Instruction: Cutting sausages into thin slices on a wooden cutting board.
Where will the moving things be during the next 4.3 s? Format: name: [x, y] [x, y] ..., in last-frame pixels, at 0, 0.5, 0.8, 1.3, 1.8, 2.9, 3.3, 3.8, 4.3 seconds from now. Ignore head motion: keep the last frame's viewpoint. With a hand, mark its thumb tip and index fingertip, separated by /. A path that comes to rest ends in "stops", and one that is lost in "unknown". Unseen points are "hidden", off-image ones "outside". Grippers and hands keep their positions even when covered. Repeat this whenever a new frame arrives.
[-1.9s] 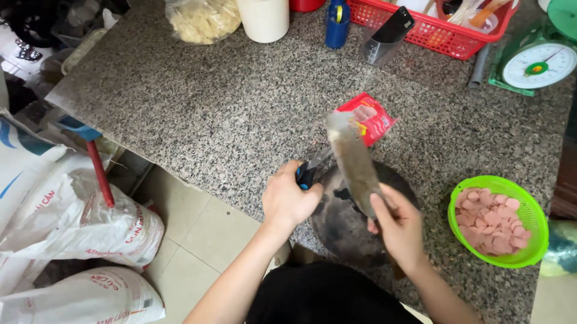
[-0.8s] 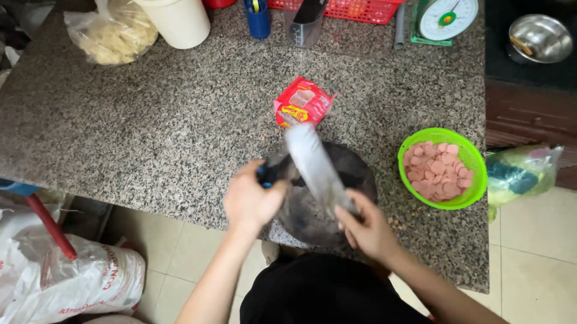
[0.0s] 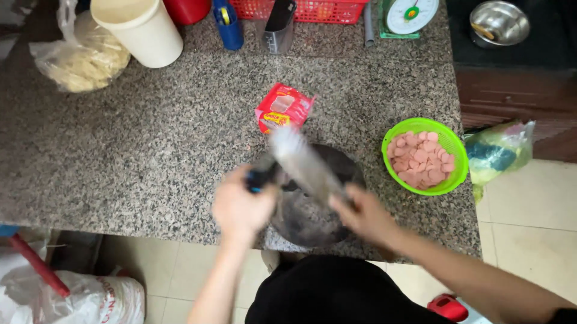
scissors with black and blue handles: [264, 174] [220, 150] [279, 165] [219, 136] [228, 146] [280, 158] [285, 167] [252, 151] [226, 145]
cleaver with wooden handle: [311, 173] [314, 195] [323, 139] [311, 190] [328, 171] [322, 166] [326, 161] [322, 196] [328, 203]
left hand: [274, 187]/[260, 173] [233, 172]/[207, 158] [281, 188]/[272, 174] [235, 160]/[216, 146] [238, 170]/[220, 154] [283, 174]/[270, 167] [286, 186]/[280, 174] [262, 172]/[249, 159] [237, 174]/[224, 157]
right hand: [333, 204]/[343, 211] [340, 222]/[348, 230] [338, 172]/[352, 185] [337, 214]/[352, 221] [347, 205]/[358, 213] [345, 203]/[356, 208] [343, 194]/[349, 201] [347, 229]/[359, 235] [356, 232]/[365, 235]

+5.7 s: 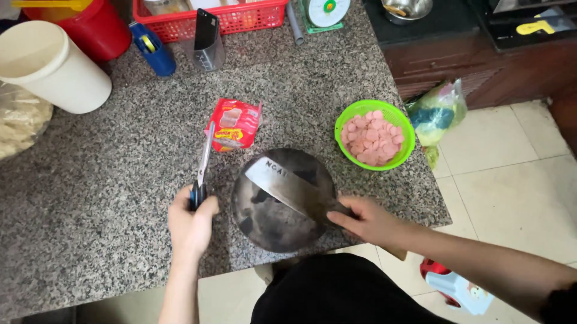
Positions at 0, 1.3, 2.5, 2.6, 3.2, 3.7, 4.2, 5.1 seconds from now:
scissors with black and blue handles: [201, 176] [177, 186] [172, 191] stops
cleaver with wooden handle: [294, 191] [308, 196] [327, 194] [333, 195] [318, 175] [311, 176] [296, 171] [295, 177]
pink sausage piece: [282, 188] [282, 188] [283, 179] [283, 179] [288, 173] [292, 165] hidden hidden
left hand: [211, 206]/[210, 200] [195, 204]/[188, 204] [278, 194]/[288, 177] [279, 188]/[284, 180] [279, 181]/[279, 178] [282, 184]/[286, 176] [287, 178]/[286, 181] [291, 178]/[285, 181]
right hand: [335, 219]/[341, 226] [339, 221]/[346, 231] [321, 226]/[322, 227] [331, 228]/[332, 227] [322, 218]/[323, 203] [313, 217]/[315, 206] [303, 215]/[305, 197] [308, 229]/[309, 207]

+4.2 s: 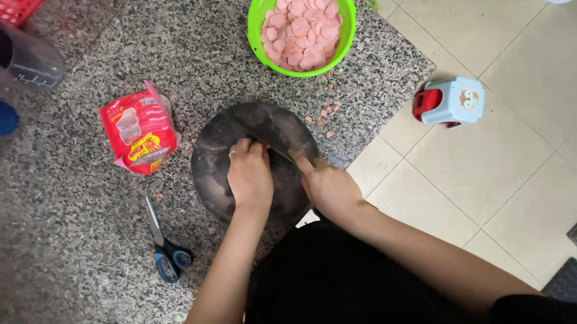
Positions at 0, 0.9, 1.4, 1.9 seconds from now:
cleaver with wooden handle: [269, 137] [272, 144] [266, 139] [254, 131]
right hand: [306, 176]/[296, 155] [320, 188]/[307, 164] [313, 178]/[301, 156] [298, 166]/[288, 147]

